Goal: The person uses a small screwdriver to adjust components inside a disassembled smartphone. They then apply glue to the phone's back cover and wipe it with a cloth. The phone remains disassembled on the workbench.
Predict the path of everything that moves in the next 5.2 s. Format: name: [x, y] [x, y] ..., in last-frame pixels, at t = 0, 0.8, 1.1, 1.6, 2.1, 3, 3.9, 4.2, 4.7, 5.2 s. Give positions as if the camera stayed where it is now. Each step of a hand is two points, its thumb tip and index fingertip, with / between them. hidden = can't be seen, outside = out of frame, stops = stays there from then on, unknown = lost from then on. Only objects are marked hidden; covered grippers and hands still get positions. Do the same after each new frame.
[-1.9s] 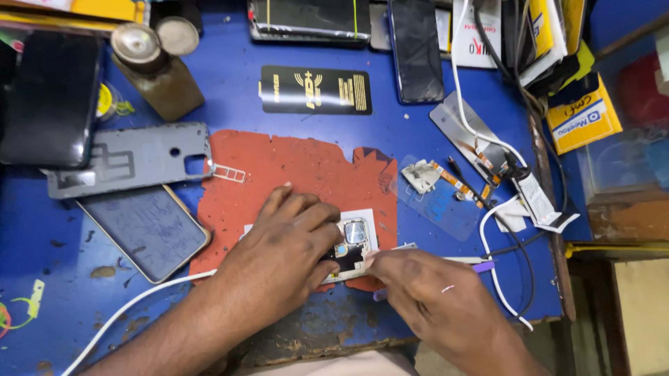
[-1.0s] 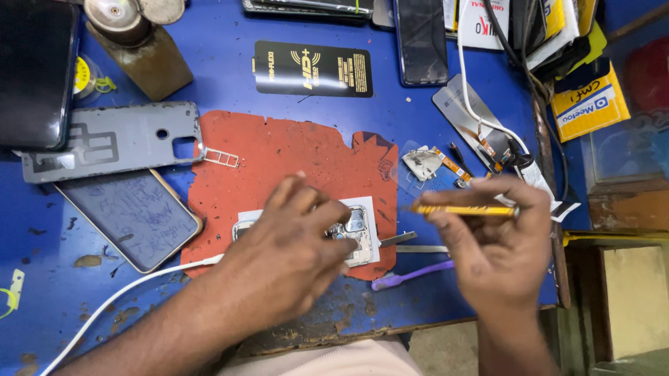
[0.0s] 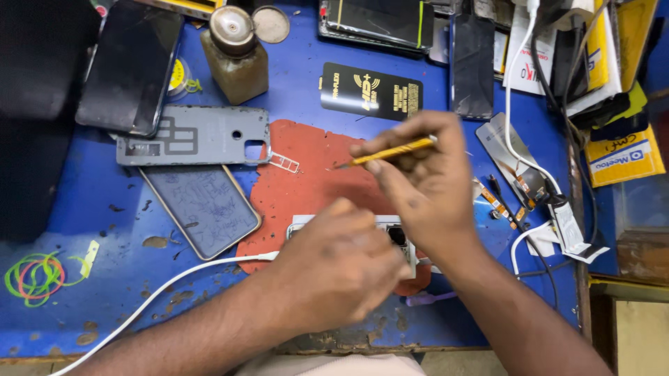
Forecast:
small gold precision screwdriver: [389, 153] [466, 247] [462, 249] [454, 253] [456, 267] hidden [424, 280] [420, 280] [421, 278] hidden
left hand: [399, 274]/[379, 272] [389, 247]/[384, 235] [391, 249]/[383, 238] [391, 249]/[382, 240] [377, 278]/[383, 232] [370, 280]/[379, 229] stops
right hand: [377, 163]/[401, 134] [446, 253]/[493, 237] [445, 255]/[490, 241] [436, 257]/[478, 240] [440, 269]/[472, 257] [434, 294]/[458, 279] [416, 293]/[436, 276] [415, 295]/[428, 283] [416, 292]/[430, 281] [417, 297]/[423, 284]

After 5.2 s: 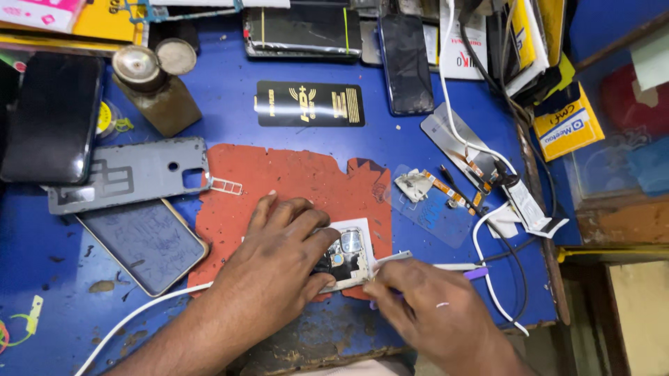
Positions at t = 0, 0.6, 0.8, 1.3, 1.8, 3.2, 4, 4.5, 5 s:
small gold precision screwdriver: hidden hidden hidden [371, 175] [288, 166] [407, 235] [390, 238] [295, 272] [283, 273]
left hand: [329, 287]/[335, 235] [329, 286]/[335, 233] [330, 286]/[333, 236] [337, 302]/[354, 284] [348, 317]/[358, 301] [334, 249]/[328, 244] [141, 202]/[121, 193] [207, 326]/[197, 308] [203, 316]/[192, 308]
right hand: [379, 299]/[383, 284] [377, 303]/[374, 287] [372, 292]/[380, 275] [358, 186]/[380, 155] [280, 176]/[286, 147] [390, 243]/[430, 219] [371, 249]/[414, 225] [288, 278]/[293, 257] [276, 279]/[274, 267]

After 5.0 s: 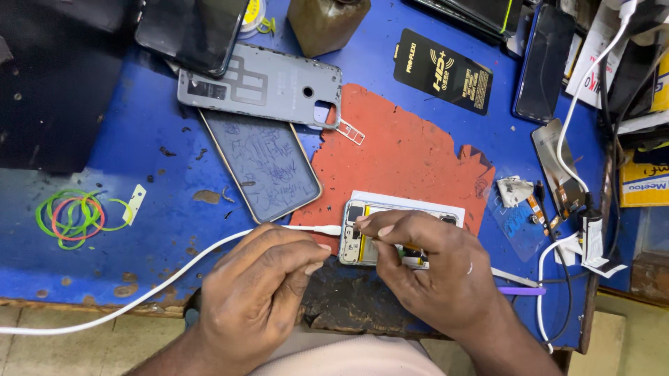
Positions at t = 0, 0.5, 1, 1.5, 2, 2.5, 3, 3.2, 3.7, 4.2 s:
small gold precision screwdriver: [395, 240] [388, 231] hidden hidden hidden [423, 227] [407, 267] [407, 268] [408, 269] hidden
left hand: [315, 259]/[314, 250] [315, 265]/[327, 251] [324, 265]/[331, 250] [333, 265]/[328, 255] [333, 264]/[330, 255] [336, 265]/[325, 256] [335, 266]/[324, 256] [336, 265]/[325, 255] [336, 265]/[325, 256] [336, 276]/[336, 265]
right hand: [378, 242]/[395, 232] [365, 238]/[389, 226] [358, 240]/[374, 223] [360, 237]/[373, 217] [351, 240]/[362, 219] [397, 236]/[429, 204] [387, 273]/[432, 255] [387, 275]/[432, 257] [389, 276]/[435, 259] [395, 281]/[422, 269]

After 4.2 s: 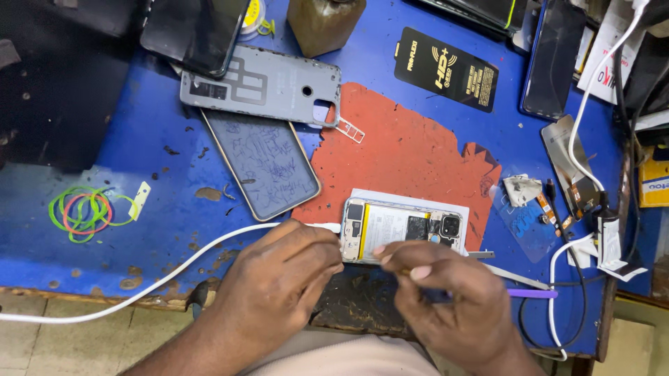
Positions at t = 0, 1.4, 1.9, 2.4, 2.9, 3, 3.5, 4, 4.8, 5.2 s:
small gold precision screwdriver: hidden [499, 253] [497, 250] [488, 248] [515, 274] [513, 274] [509, 274] [506, 263] [511, 260] [514, 258]
left hand: [335, 274]/[335, 262] [300, 267]/[331, 250] [400, 272]/[446, 249] [410, 252]/[424, 244] [424, 256]/[424, 242] [423, 255]/[425, 245] [426, 252]/[424, 242] [427, 274]/[443, 226] [402, 252]/[409, 243] [431, 265]/[433, 230]
right hand: [396, 280]/[421, 267] [468, 246]/[498, 238] [468, 247]/[497, 235] [467, 251]/[497, 238] [489, 276]/[551, 266] [486, 278]/[547, 266] [483, 276]/[543, 269] [476, 262]/[521, 246] [448, 249]/[478, 237] [483, 262]/[543, 249]

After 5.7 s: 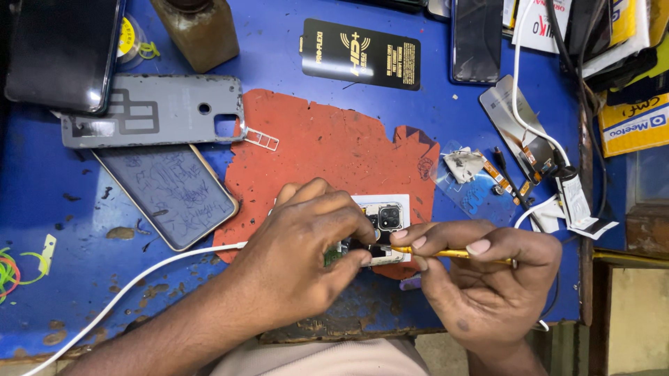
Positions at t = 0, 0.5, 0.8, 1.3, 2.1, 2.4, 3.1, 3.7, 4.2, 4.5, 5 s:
small gold precision screwdriver: [447, 253] [450, 258] [450, 258] [449, 257] [420, 245] [418, 247] [388, 236] [382, 234] stops
left hand: [362, 263]/[363, 246] [365, 256]/[359, 247] [366, 256]/[363, 247] [367, 260]/[361, 248] [343, 250]/[335, 217] [344, 251]/[333, 218] [341, 249]/[333, 218] [345, 239]/[333, 214] [345, 240]/[335, 215] [343, 238]/[335, 216] [346, 238]/[336, 220]
right hand: [425, 262]/[481, 243] [427, 266]/[487, 252] [426, 265]/[486, 251] [421, 266]/[483, 251] [408, 249]/[437, 234] [398, 246]/[422, 235] [389, 246]/[412, 226] [381, 251]/[393, 236] [388, 248]/[393, 229] [382, 256]/[389, 238] [386, 239]/[397, 216]

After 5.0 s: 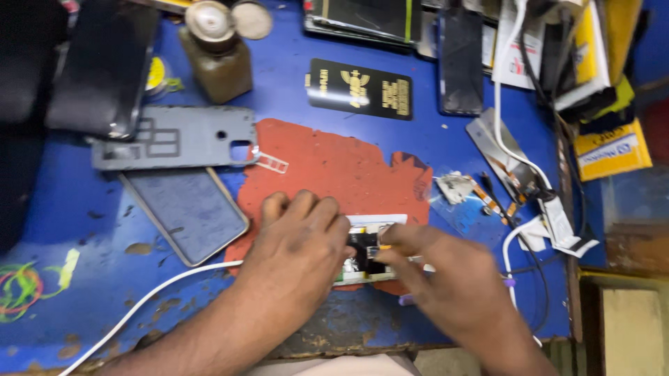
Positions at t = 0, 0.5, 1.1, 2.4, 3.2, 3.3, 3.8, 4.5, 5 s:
small gold precision screwdriver: [385, 248] [335, 143] [443, 204] [427, 243] [439, 264] [438, 266] [403, 263] hidden hidden
left hand: [349, 256]/[339, 239] [371, 296]/[380, 274] [358, 238]/[354, 212] [355, 246]/[350, 239] [359, 284]/[369, 258] [358, 286]/[363, 262] [352, 285]/[358, 266] [349, 280]/[364, 258] [348, 287]/[366, 258]
right hand: [386, 257]/[396, 234] [328, 154]/[342, 122] [424, 212]/[468, 184] [410, 248]/[445, 233] [429, 265]/[458, 251] [424, 269]/[448, 255] [410, 276]/[433, 259] [407, 279]/[414, 263] [409, 273]/[424, 260]

